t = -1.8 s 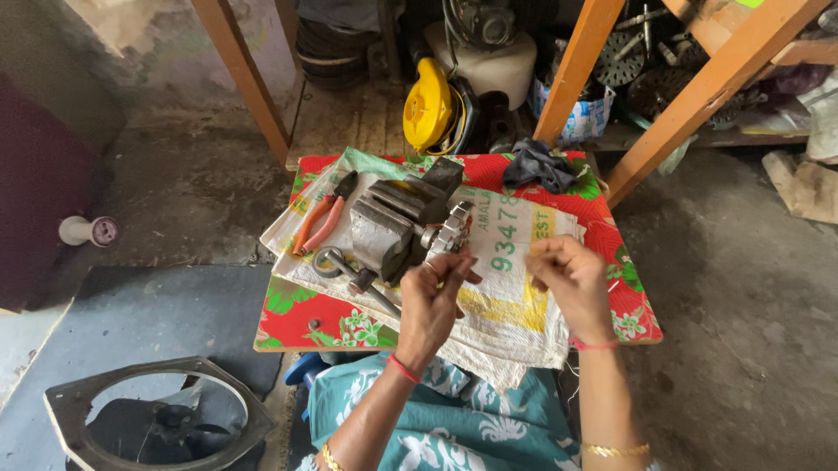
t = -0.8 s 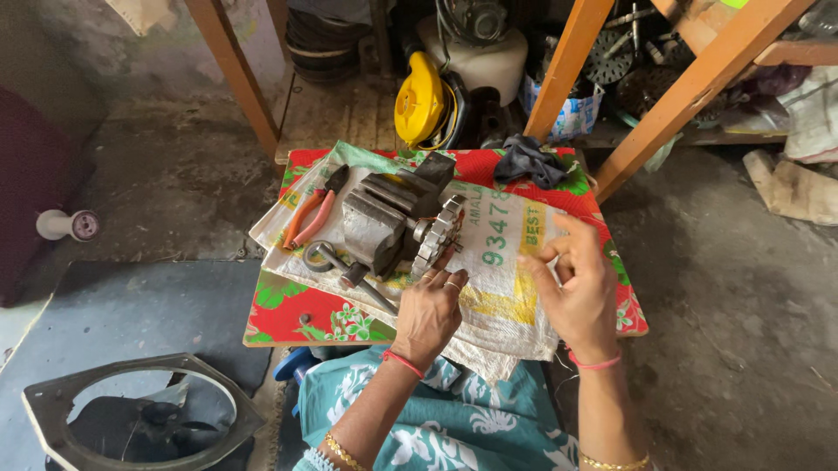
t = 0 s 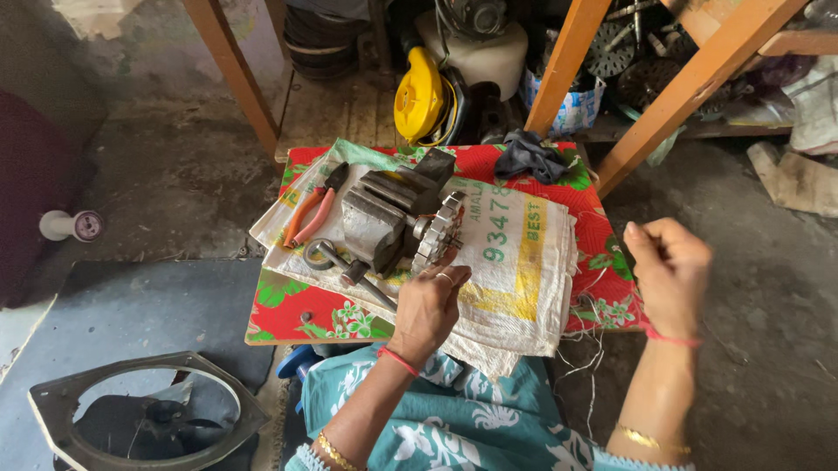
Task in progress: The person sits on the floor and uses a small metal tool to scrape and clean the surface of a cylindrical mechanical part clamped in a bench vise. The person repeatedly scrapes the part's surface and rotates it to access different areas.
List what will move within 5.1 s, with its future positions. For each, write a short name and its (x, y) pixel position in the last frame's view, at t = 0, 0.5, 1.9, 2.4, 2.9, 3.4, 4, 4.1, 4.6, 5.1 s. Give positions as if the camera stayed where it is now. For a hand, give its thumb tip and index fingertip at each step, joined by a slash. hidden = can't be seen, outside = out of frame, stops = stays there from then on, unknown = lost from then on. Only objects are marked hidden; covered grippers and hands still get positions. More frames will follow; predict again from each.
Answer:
slotted metal motor stator: (439, 233) (439, 233) (439, 233) (439, 233) (439, 233) (439, 233) (439, 233) (439, 233) (448, 213) (447, 213)
thin copper wire: (626, 233) (462, 247) (451, 195) (450, 196) (475, 213) (473, 210) (462, 259) stops
left hand: (459, 281)/(466, 272) (453, 249)/(458, 246) (444, 151)/(450, 165) (429, 173)/(436, 182) (437, 190)/(439, 190) (435, 199)/(437, 191) (421, 186)/(421, 175) (438, 193)/(431, 178) (457, 212)/(440, 189) (457, 213)/(430, 184)
right hand: (635, 233)/(637, 246) (598, 244)/(622, 237) (452, 233)/(456, 222) (460, 234)/(460, 230) (499, 232)/(493, 250) (508, 216)/(493, 242) (465, 266)/(473, 284) (465, 269)/(471, 288) (463, 266)/(463, 286) (465, 264)/(461, 284)

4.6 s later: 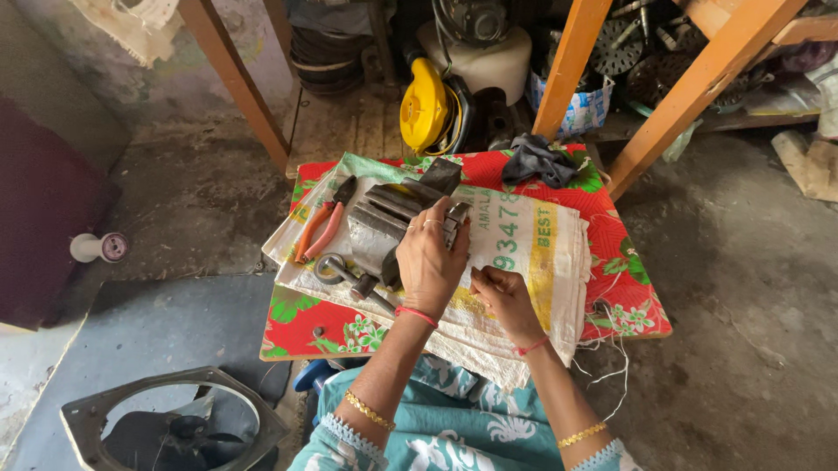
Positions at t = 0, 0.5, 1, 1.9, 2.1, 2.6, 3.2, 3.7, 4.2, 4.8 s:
slotted metal motor stator: (453, 225) (454, 224) (454, 227) (442, 247) stops
thin copper wire: (473, 268) (473, 267) (493, 265) (518, 249) (481, 234) (460, 211) (457, 217) (473, 200) (480, 208) (485, 208)
left hand: (466, 221)/(447, 199) (466, 222)/(438, 194) (464, 229)/(446, 222) (478, 278)/(480, 277) (466, 245)/(461, 246) (453, 183)/(445, 190) (417, 182)/(417, 193) (437, 188)/(433, 198) (454, 198)/(447, 206) (454, 199)/(446, 208)
right hand: (475, 274)/(476, 295) (477, 272)/(474, 292) (498, 271)/(500, 292) (547, 236)/(539, 240) (511, 234)/(498, 235) (479, 233)/(467, 234) (480, 238)/(469, 244) (528, 223)/(516, 231) (521, 216)/(512, 236) (524, 215)/(517, 236)

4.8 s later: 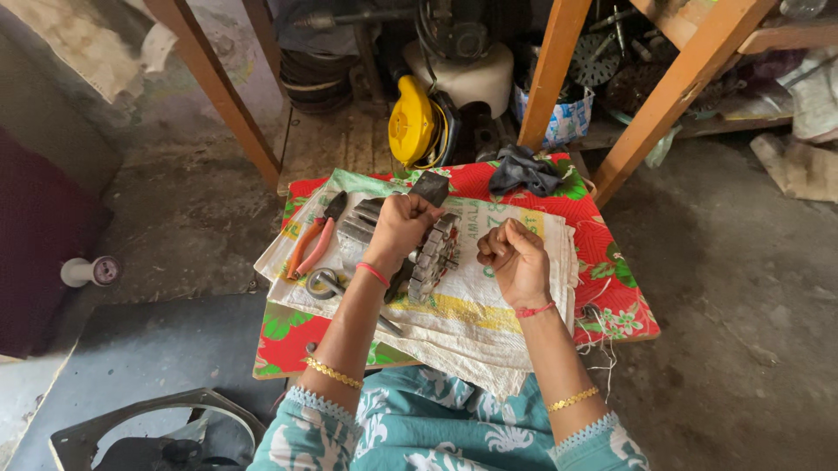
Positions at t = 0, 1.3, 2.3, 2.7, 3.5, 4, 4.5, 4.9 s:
slotted metal motor stator: (433, 258) (444, 238) (444, 235) (444, 234) (442, 240) (438, 246) stops
thin copper wire: (474, 218) (472, 266) (475, 264) (476, 264) (472, 268) stops
left hand: (443, 211)/(437, 220) (454, 240)/(419, 206) (451, 241)/(437, 215) (448, 242)/(436, 213) (443, 251)/(427, 243) (455, 260)/(406, 228) (455, 256)/(430, 237) (451, 253)/(426, 235)
right hand: (512, 224)/(506, 244) (483, 264)/(482, 282) (486, 263)/(484, 279) (486, 263)/(485, 281) (483, 268)/(483, 287) (482, 259)/(479, 276) stops

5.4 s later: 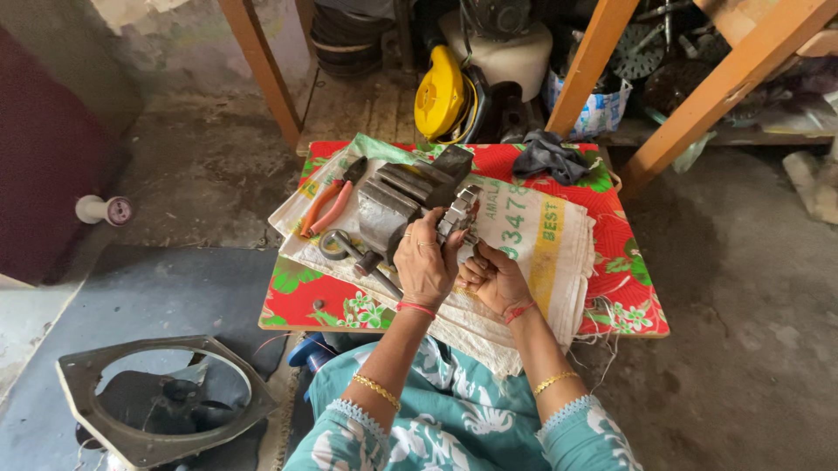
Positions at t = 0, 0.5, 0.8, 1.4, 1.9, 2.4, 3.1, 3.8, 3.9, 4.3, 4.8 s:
thin copper wire: (477, 243) (485, 246) (506, 264) (491, 227) (483, 207) (462, 199) (468, 223) (491, 186) (474, 186) (467, 205) (475, 250)
left hand: (461, 230)/(439, 208) (468, 245)/(440, 208) (488, 272)/(490, 236) (473, 247)/(484, 230) (480, 197)/(478, 198) (442, 156)/(453, 161) (417, 158)/(431, 161) (450, 187)/(456, 189) (451, 188)/(456, 189) (448, 180)/(454, 177) (441, 192)/(453, 178)
right hand: (484, 241)/(491, 266) (492, 249)/(495, 271) (522, 259)/(516, 273) (510, 223)/(498, 226) (477, 226)/(477, 223) (479, 224)/(470, 218) (504, 226)/(479, 230) (553, 180)/(522, 198) (505, 199)/(491, 194) (476, 222)/(475, 217) (487, 264)/(480, 254)

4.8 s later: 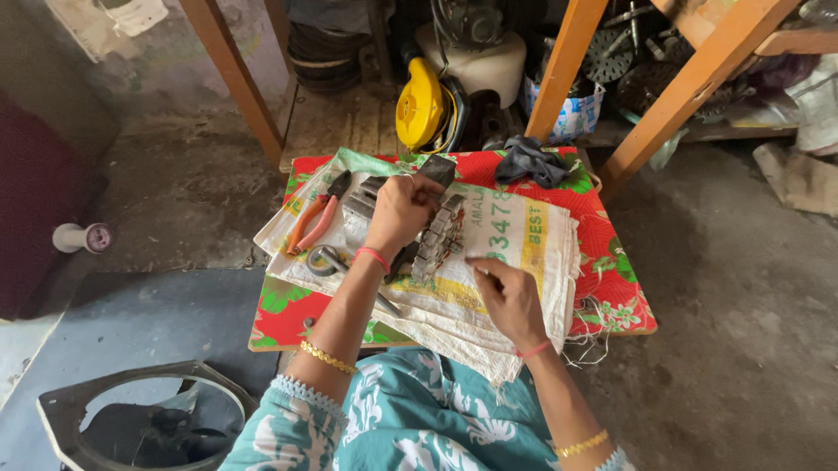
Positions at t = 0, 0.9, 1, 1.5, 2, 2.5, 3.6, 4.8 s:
slotted metal motor stator: (439, 237) (449, 218) (448, 217) (454, 209) (436, 240) stops
thin copper wire: (463, 258) (461, 280) (464, 279) (470, 273) (484, 281) (469, 223) (454, 215) (451, 221)
left hand: (427, 201)/(438, 187) (459, 221)/(434, 198) (458, 220)/(433, 197) (458, 228)/(443, 190) (468, 269)/(470, 262) (463, 212)/(449, 224) (457, 187)/(448, 199) (430, 181)/(423, 195)
right hand: (477, 271)/(469, 261) (478, 293)/(466, 283) (480, 292)/(469, 283) (484, 291)/(474, 277) (490, 290)/(490, 284) (472, 234)/(480, 222) (455, 232)/(457, 228) (474, 225)/(462, 232)

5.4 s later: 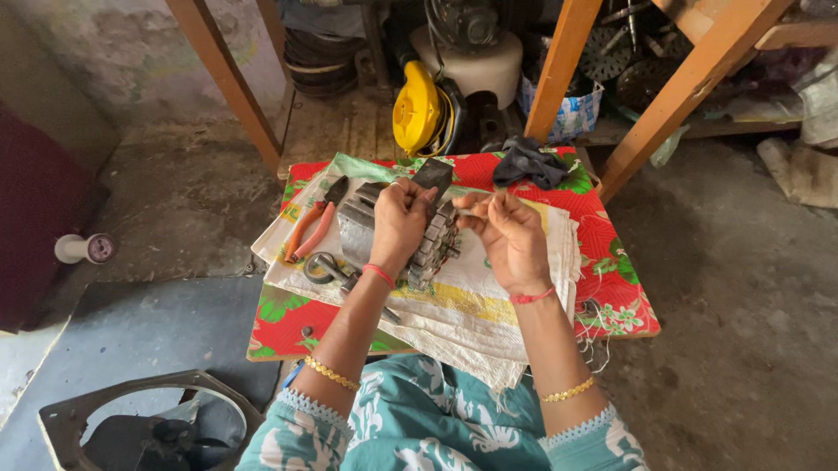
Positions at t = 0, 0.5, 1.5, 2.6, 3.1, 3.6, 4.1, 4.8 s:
slotted metal motor stator: (435, 245) (435, 245) (435, 245) (444, 226) (443, 226) (445, 222) (448, 215) (448, 215)
thin copper wire: (452, 204) (474, 196) (469, 234) (462, 255) (462, 250) (461, 255) (472, 270) (600, 308)
left hand: (432, 190)/(424, 203) (442, 201)/(430, 204) (422, 183)/(419, 174) (455, 229)/(427, 203) (455, 232)/(432, 205) (456, 223)/(436, 199) (464, 272)/(463, 262) (475, 260)/(466, 261)
right hand: (492, 202)/(479, 213) (512, 190)/(504, 204) (485, 217)/(479, 238) (476, 249)/(473, 263) (467, 252)/(478, 271) (467, 260)/(475, 274) (481, 275)/(484, 276) (653, 316)/(636, 324)

